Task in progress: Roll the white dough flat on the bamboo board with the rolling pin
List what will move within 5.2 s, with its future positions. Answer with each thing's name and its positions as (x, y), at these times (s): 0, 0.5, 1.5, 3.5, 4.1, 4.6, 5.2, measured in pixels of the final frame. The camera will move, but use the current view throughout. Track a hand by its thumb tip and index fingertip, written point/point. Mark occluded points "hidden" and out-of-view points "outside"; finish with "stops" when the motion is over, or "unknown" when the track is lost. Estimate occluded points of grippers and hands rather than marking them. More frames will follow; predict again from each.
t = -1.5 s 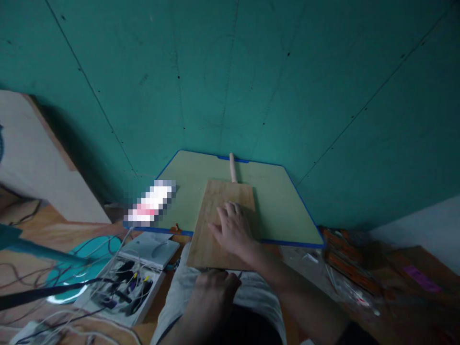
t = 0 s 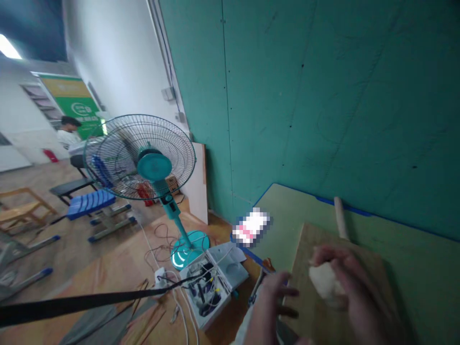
white dough ball: (326, 280) (206, 248) (285, 290) (310, 315) (313, 317) (327, 333) (344, 344)
right hand: (329, 260)/(314, 255) (317, 294)/(307, 264) (309, 285)/(295, 269) (326, 307)/(313, 292) (345, 329)/(341, 285) outside/(314, 293) outside/(339, 321)

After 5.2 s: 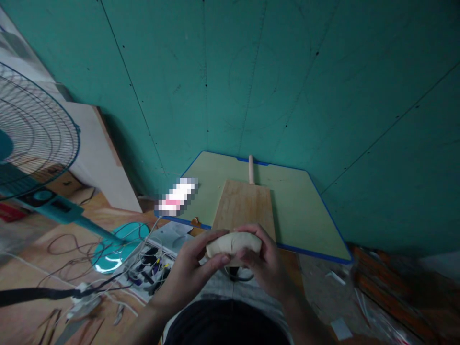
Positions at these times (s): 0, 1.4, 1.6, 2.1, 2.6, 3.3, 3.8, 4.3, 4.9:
white dough ball: (233, 246) (248, 205) (247, 208) (247, 203) (247, 199) (239, 215) (240, 223) (241, 201) (250, 213)
left hand: (228, 254)/(229, 236) (241, 278)/(247, 282) stops
right hand: (237, 250)/(233, 235) (240, 187)/(240, 192) (240, 197)/(239, 198) (235, 211)/(240, 207) (242, 209)/(243, 194) (229, 199)/(229, 195) (240, 228)/(233, 216) (237, 193)/(232, 192) (250, 217)/(250, 211)

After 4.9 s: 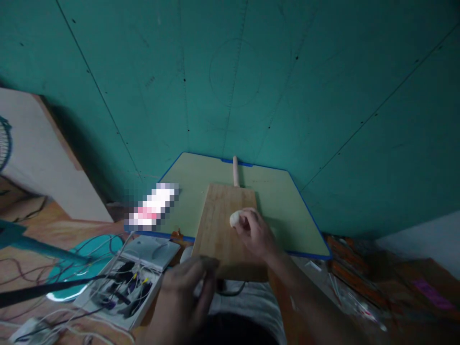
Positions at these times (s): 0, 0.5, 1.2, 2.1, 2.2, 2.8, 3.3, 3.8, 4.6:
white dough ball: (236, 219) (227, 216) (228, 222) (235, 217) (233, 221) (232, 199) (236, 224) (237, 206) hidden
left hand: (212, 269)/(223, 261) (228, 253)/(218, 222) (232, 257)/(219, 220) (231, 246)/(218, 219) (230, 246)/(218, 220) (230, 244)/(217, 218) (229, 244)/(220, 220) (231, 249)/(217, 218) (231, 251)/(219, 221)
right hand: (237, 224)/(236, 217) (217, 198)/(219, 196) (221, 228)/(220, 211) (238, 224)/(230, 211) (232, 229)/(227, 219) (231, 190)/(226, 184) (229, 220)/(230, 222) (232, 189)/(229, 190) (211, 212)/(216, 204)

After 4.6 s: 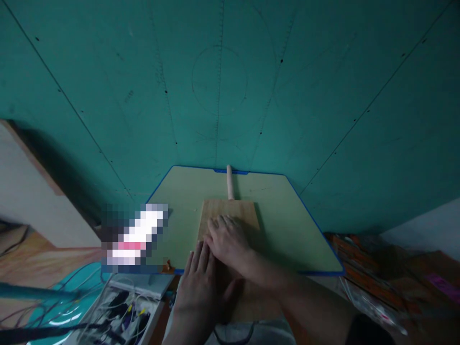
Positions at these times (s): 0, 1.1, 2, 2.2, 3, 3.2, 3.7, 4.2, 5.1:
white dough ball: hidden hidden (219, 228) (219, 222) (225, 224) (226, 224) (244, 235) (224, 220) hidden
left hand: (231, 279)/(215, 243) (235, 282)/(214, 245) (235, 282)/(214, 245) (235, 284)/(213, 243) (236, 282)/(214, 244) (235, 283)/(213, 244) (241, 277)/(215, 242) (239, 272)/(216, 243) (238, 272)/(217, 241)
right hand: (205, 234)/(210, 224) (213, 229)/(213, 217) (209, 242)/(212, 226) (214, 213)/(212, 213) (217, 230)/(217, 228) (224, 209)/(219, 209) (252, 245)/(244, 231) (216, 217)/(213, 210) (211, 225)/(210, 218)

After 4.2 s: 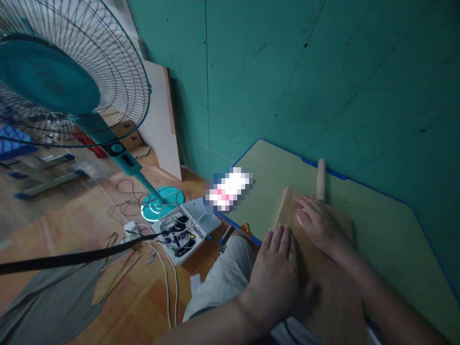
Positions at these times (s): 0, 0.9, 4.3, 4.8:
white dough ball: (303, 216) hidden hidden (338, 229)
handwritten paper sheet: hidden hidden (195, 159) (334, 145)
left hand: (319, 282)/(294, 234) (316, 280)/(295, 233) (189, 155)/(190, 153) (293, 195)/(299, 195)

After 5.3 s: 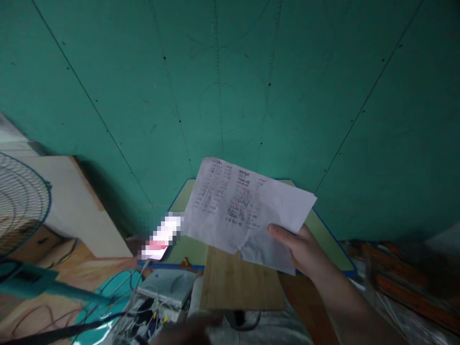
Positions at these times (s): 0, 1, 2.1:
handwritten paper sheet: (246, 215) (244, 251) (245, 252)
left hand: (202, 271)/(200, 274) (192, 258)/(199, 281) (194, 263)/(200, 297)
right hand: (268, 227)/(260, 212) (275, 250)/(263, 240) (276, 252)/(264, 242)

